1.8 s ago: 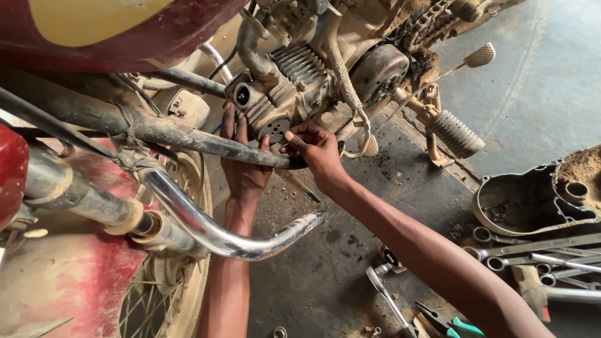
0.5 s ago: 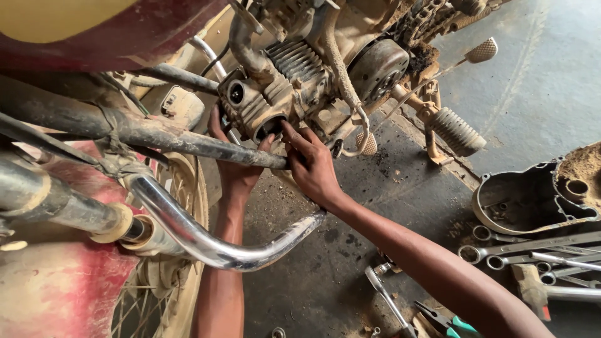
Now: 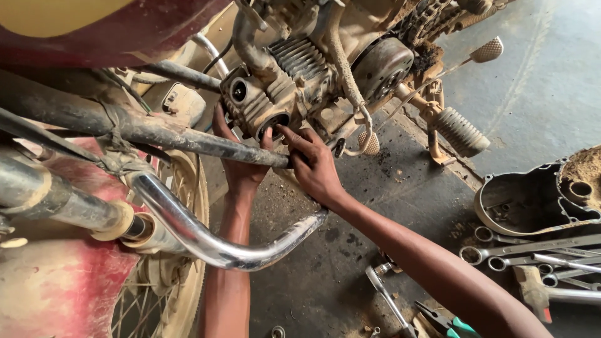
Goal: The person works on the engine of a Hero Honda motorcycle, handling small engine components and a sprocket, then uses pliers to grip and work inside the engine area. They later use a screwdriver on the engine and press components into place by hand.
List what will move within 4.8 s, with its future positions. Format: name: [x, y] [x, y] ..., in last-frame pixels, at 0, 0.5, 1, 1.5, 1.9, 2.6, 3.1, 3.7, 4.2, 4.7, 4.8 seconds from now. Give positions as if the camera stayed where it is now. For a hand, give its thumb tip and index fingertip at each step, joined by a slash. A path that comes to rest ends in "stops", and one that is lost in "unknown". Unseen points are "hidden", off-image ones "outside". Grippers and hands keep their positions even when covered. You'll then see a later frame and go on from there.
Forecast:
green-handled long-nose pliers: [448, 327] [448, 327] [448, 327] [448, 327] [448, 327] [448, 327] [446, 327] [345, 219] [301, 152] stops
left hand: [269, 134]/[217, 106] [264, 133]/[217, 107] [268, 125]/[216, 100] [267, 125]/[220, 97] [265, 127]/[221, 98] [273, 127]/[225, 98] [273, 128]/[224, 98] [262, 129]/[212, 97] [262, 126]/[211, 94] [269, 116]/[206, 87] [270, 116]/[207, 83]
right hand: [295, 153]/[280, 126] [293, 149]/[284, 120] [291, 150]/[277, 123] [294, 155]/[279, 121] [278, 154]/[280, 124] [373, 229]/[373, 221] [473, 337]/[452, 311] [348, 221]/[341, 224] [306, 157]/[305, 153] [303, 156]/[304, 141] [306, 156]/[306, 144]

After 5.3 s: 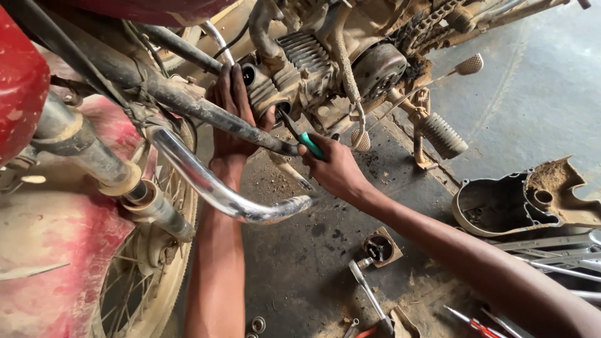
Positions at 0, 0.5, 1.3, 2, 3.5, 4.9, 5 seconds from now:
left hand: [274, 106]/[236, 64] [278, 107]/[240, 63] [272, 107]/[243, 66] [271, 106]/[239, 68] [268, 115]/[229, 79] stops
right hand: [299, 148]/[303, 138] [299, 154]/[302, 150] [300, 149]/[300, 145] [299, 152]/[297, 154] [301, 156]/[298, 143] [315, 136]/[297, 146] [315, 136]/[298, 146]

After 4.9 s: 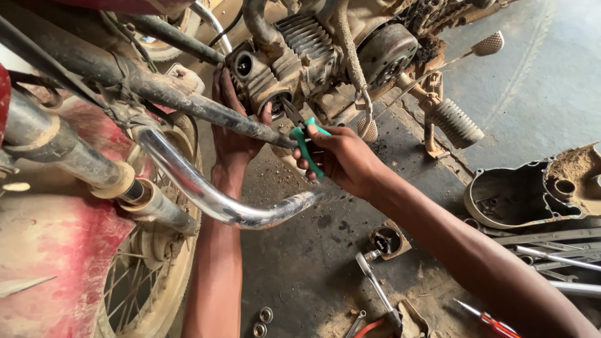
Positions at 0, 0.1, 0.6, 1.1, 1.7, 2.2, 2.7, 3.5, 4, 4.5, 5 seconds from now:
left hand: [269, 105]/[223, 68] [271, 105]/[223, 67] [276, 109]/[223, 70] [279, 111]/[223, 75] [283, 114]/[220, 81] [272, 115]/[223, 83] [269, 103]/[216, 71] [273, 113]/[225, 78] [273, 108]/[223, 71] stops

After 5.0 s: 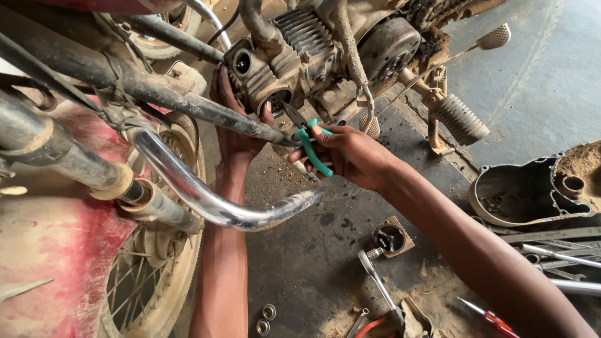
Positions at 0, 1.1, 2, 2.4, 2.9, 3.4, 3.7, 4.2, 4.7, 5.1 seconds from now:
green-handled long-nose pliers: [306, 131] [304, 130] [307, 127] [307, 125] [308, 146] [302, 139] [302, 137] [300, 136] [304, 133] [306, 135]
right hand: [317, 125]/[297, 139] [300, 139]/[310, 153] [306, 139]/[313, 148] [303, 138]/[314, 147] [311, 147]/[302, 148] [310, 137]/[299, 140] [306, 142]/[299, 142] [300, 141]/[298, 137] [303, 128]/[295, 137] [305, 129]/[299, 141]

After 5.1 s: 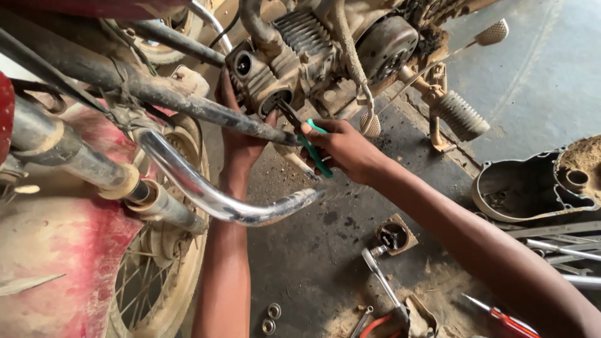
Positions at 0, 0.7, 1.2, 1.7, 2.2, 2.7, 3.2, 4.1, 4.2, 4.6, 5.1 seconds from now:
left hand: [276, 112]/[224, 69] [271, 108]/[224, 71] [273, 102]/[226, 69] [271, 111]/[223, 70] [269, 111]/[221, 70] [270, 112]/[222, 71] [272, 112]/[222, 71] [275, 97]/[220, 58] [277, 98]/[220, 59] [275, 109]/[219, 71] [265, 104]/[223, 75]
right hand: [304, 126]/[299, 138] [303, 129]/[302, 133] [304, 122]/[299, 139] [296, 136]/[297, 149] [300, 132]/[294, 141] [303, 127]/[295, 141] [297, 129]/[298, 132] [297, 133]/[300, 145] [299, 128]/[297, 139] [298, 132]/[298, 141] [295, 134]/[297, 145]

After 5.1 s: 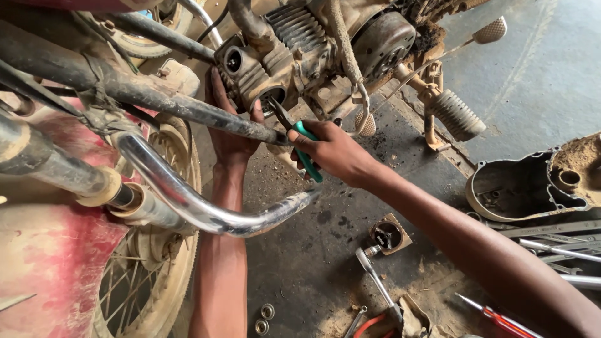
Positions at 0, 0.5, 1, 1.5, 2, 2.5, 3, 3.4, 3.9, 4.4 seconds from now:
green-handled long-nose pliers: [296, 131] [295, 129] [286, 133] [309, 134] [302, 134] stops
left hand: [258, 101]/[213, 71] [262, 106]/[213, 69] [267, 120]/[216, 75] [267, 108]/[216, 72] [264, 109]/[216, 73] [268, 113]/[217, 73] [274, 112]/[220, 72] [270, 113]/[219, 71] [265, 107]/[218, 72] [266, 107]/[217, 72]
right hand: [290, 134]/[292, 145] [287, 132]/[293, 147] [279, 138]/[280, 152] [304, 139]/[302, 141] [306, 131]/[296, 138] [311, 121]/[296, 136] [306, 121]/[296, 141] stops

